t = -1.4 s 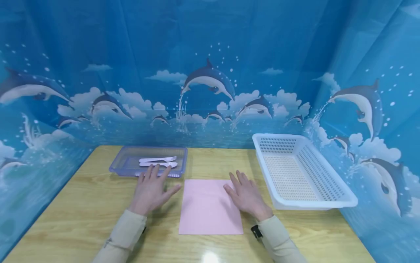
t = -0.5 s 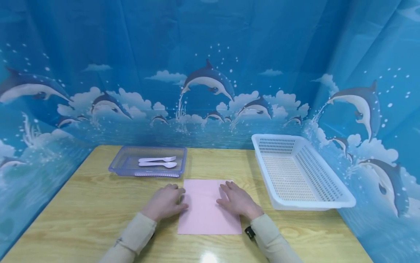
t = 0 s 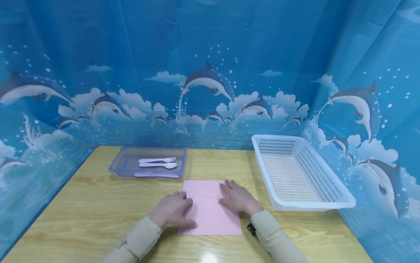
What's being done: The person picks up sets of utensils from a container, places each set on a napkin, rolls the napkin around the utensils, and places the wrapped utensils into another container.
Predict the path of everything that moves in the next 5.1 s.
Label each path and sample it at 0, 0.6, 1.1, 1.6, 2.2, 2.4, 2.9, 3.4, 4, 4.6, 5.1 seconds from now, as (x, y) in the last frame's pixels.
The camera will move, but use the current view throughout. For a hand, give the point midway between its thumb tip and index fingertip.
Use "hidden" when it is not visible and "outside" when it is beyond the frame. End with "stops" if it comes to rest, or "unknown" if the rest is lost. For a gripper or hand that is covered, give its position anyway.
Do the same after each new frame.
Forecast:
pink napkin: (210, 207) (209, 207) (207, 208) (208, 209) (207, 210) (207, 209) (198, 214) stops
left hand: (192, 216) (184, 214) (179, 204) (180, 202) (180, 202) (180, 203) (179, 195) (156, 176) (127, 167) (127, 168) (132, 171)
right hand: (220, 193) (225, 196) (230, 204) (233, 209) (233, 210) (233, 209) (225, 201) (206, 188) (182, 172) (173, 165) (166, 165)

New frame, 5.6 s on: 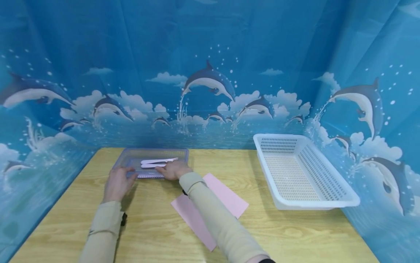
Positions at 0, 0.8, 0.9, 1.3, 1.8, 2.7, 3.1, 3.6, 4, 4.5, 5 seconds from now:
white plastic spoon: (158, 165) (159, 163) (159, 161) (160, 153) (172, 150) (195, 155) (208, 152) (209, 160) (210, 173) (210, 178) (210, 180)
left hand: (134, 172) (135, 172) (135, 172) (135, 171) (135, 171) (152, 170) (171, 173) (188, 189) (191, 206) (191, 209) (190, 209)
right hand: (158, 169) (163, 166) (163, 163) (165, 157) (177, 157) (203, 154) (216, 146) (214, 148) (210, 162) (210, 167) (209, 169)

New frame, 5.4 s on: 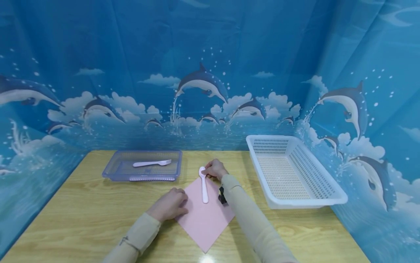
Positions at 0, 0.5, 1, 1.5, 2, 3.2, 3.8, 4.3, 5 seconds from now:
left hand: (184, 210) (184, 211) (184, 211) (186, 210) (185, 211) (184, 211) (167, 185) (142, 171) (134, 169)
right hand: (203, 172) (204, 172) (203, 172) (204, 172) (204, 173) (205, 172) (198, 161) (173, 161) (159, 168)

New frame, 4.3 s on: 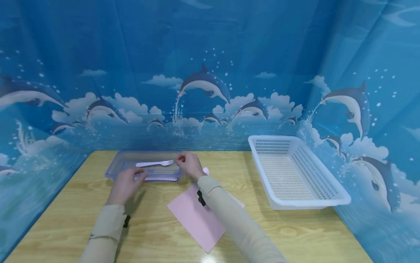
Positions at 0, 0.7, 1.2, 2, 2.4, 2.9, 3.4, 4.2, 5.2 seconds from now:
left hand: (145, 171) (137, 170) (133, 172) (133, 176) stops
right hand: (175, 161) (162, 168) (161, 173) (160, 180) (162, 180) (159, 178) (159, 177) (161, 181) (152, 176)

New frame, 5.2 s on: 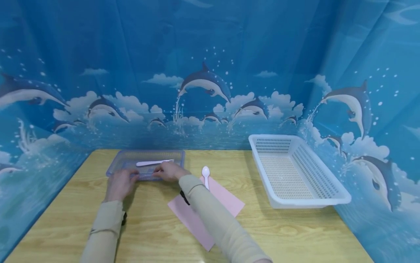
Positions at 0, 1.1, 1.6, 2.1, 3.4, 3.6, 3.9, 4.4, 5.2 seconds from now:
white plastic knife: (154, 177) (164, 161) (171, 156) (176, 152) (207, 163) (209, 166) (211, 175) (214, 178) (211, 182)
left hand: (137, 175) (137, 174) (139, 173) (144, 169) (179, 183) (186, 189) (190, 202) (190, 208) (190, 208)
right hand: (152, 175) (164, 156) (171, 149) (178, 143) (205, 149) (208, 154) (210, 163) (212, 167) (209, 172)

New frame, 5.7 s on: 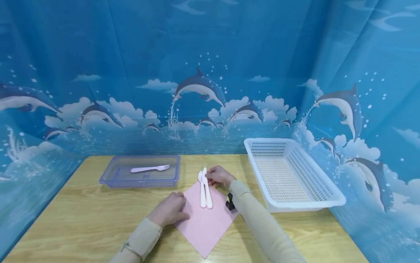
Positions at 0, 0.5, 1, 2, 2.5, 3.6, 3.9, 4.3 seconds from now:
left hand: (186, 214) (186, 214) (186, 214) (185, 215) (185, 215) (180, 195) (168, 185) (153, 179)
right hand: (205, 177) (205, 176) (205, 177) (207, 176) (207, 176) (200, 167) (191, 167) (182, 167)

